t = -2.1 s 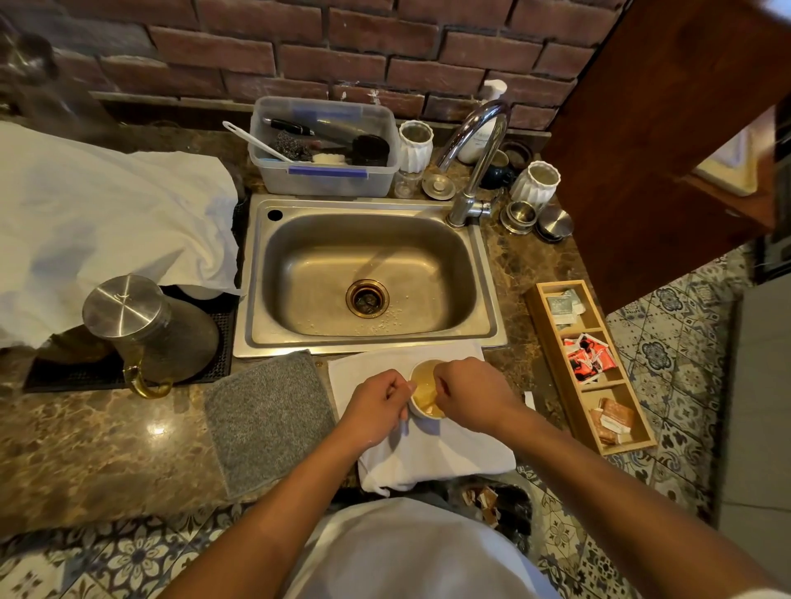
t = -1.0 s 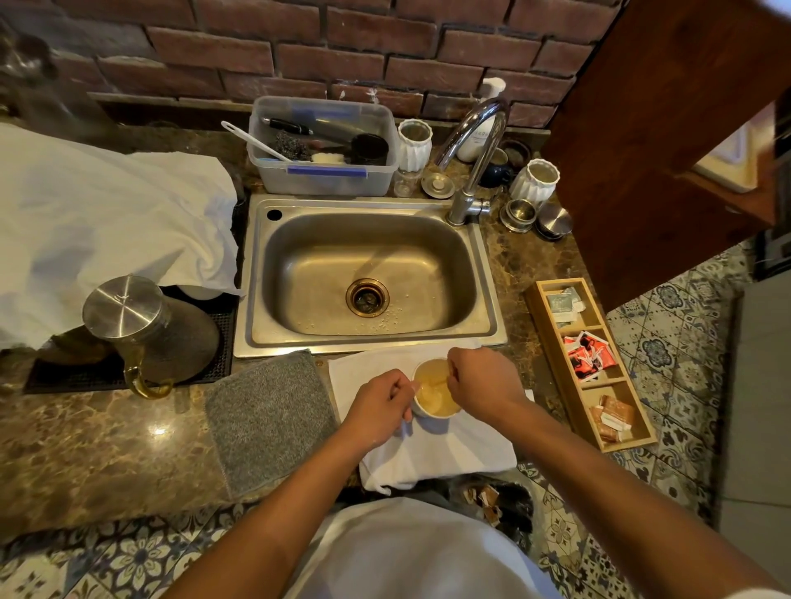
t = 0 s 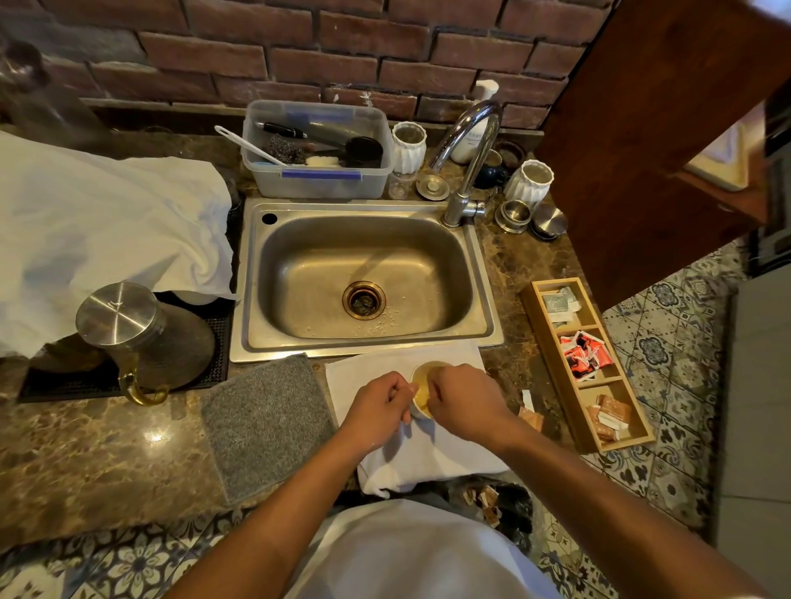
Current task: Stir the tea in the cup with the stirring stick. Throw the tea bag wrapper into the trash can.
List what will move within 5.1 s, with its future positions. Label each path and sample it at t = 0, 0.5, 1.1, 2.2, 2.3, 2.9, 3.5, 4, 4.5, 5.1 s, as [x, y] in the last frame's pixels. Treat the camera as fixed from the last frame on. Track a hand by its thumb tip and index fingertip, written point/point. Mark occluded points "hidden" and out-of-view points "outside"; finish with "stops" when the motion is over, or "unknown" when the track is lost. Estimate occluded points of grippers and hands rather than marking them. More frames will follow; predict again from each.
wooden stirring stick: [431, 392] [437, 395] hidden [444, 389] [441, 387] [431, 396] [461, 386] [499, 398] [496, 384] [478, 411]
right hand: [430, 390]/[433, 389] [442, 392]/[444, 380] [444, 391]/[445, 381] [447, 376]/[452, 366] [443, 373]/[451, 365] [443, 383]/[447, 383] [479, 386]/[489, 403] [524, 406]/[528, 433] [516, 412]/[501, 416] [480, 426]/[478, 443]

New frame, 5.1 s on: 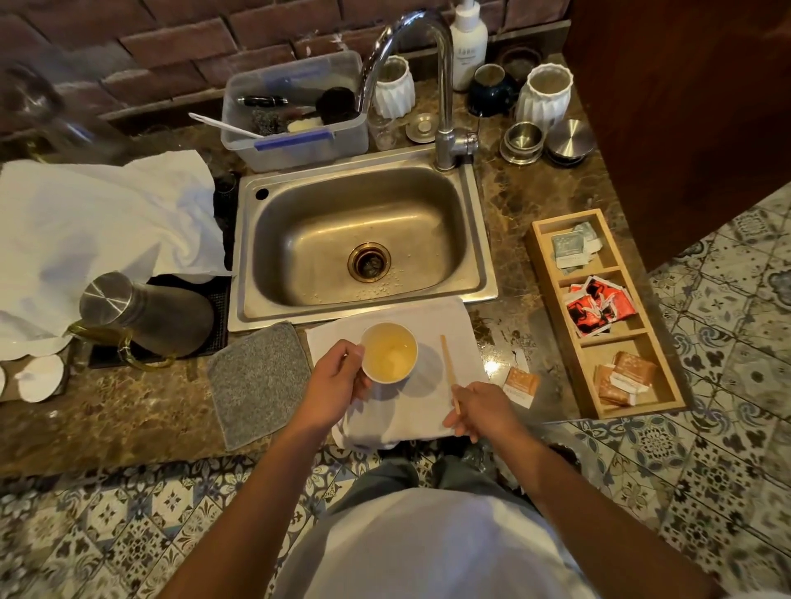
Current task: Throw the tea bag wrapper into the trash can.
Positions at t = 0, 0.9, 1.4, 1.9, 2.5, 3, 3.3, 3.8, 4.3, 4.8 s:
orange and white tea bag wrapper: [520, 387] [520, 387] [520, 387] [520, 387] [523, 385] [522, 386] [520, 386] [517, 383] [523, 368] [544, 351]
small white torn wrapper strip: [522, 359] [522, 359] [522, 359] [522, 359] [522, 359] [522, 359] [528, 366] [523, 348] [517, 326] [505, 291]
left hand: [359, 349]/[364, 367] [355, 347]/[359, 367] [358, 331]/[358, 337] [526, 329]/[533, 320] [520, 354]/[517, 337] [520, 353]/[517, 347] [530, 348]/[520, 347] [523, 333]/[514, 334] [512, 315]/[507, 318] [498, 282]/[493, 287]
right hand: [456, 388]/[453, 406] [463, 385]/[481, 403] [502, 381]/[505, 396] [530, 390]/[547, 379] [534, 382]/[549, 372] [533, 381]/[540, 374] [534, 384]/[541, 379] [535, 380]/[539, 383] [535, 366]/[538, 378] [563, 350]/[555, 351]

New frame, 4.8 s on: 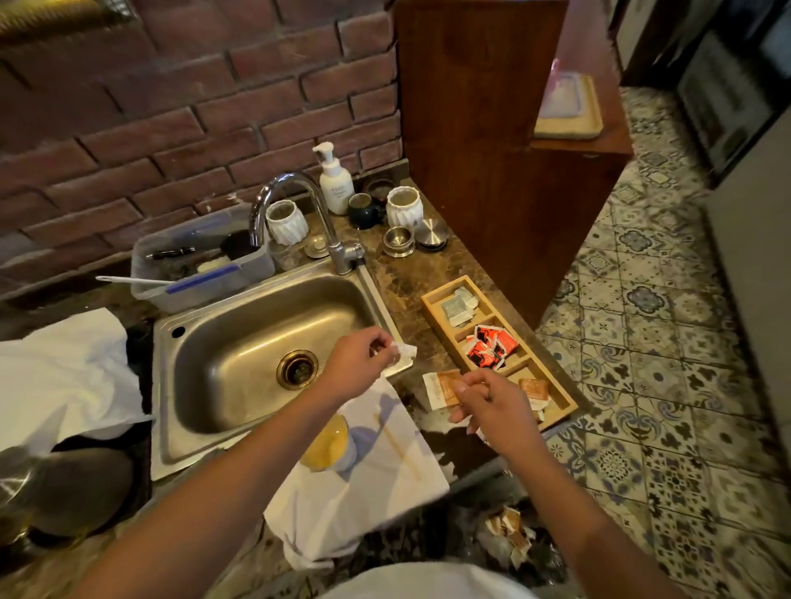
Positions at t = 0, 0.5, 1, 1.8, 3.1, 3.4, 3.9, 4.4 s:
orange and white tea bag wrapper: [444, 389] [444, 442] [591, 569] outside [532, 551] [524, 542] [535, 547] [543, 543]
small white torn wrapper strip: [404, 352] [399, 396] [505, 497] [582, 546] [507, 538] hidden hidden hidden
left hand: [396, 346]/[394, 351] [388, 392]/[388, 398] [487, 491]/[487, 506] [577, 542]/[576, 551] [503, 532]/[498, 539] [501, 529]/[497, 538] [507, 527]/[502, 534] [524, 531]/[513, 539]
right hand: [460, 385]/[455, 388] [453, 452]/[457, 452] [599, 577]/[584, 576] outside [531, 559]/[527, 565] [524, 549]/[522, 560] [537, 561]/[532, 570] [543, 560]/[538, 569]

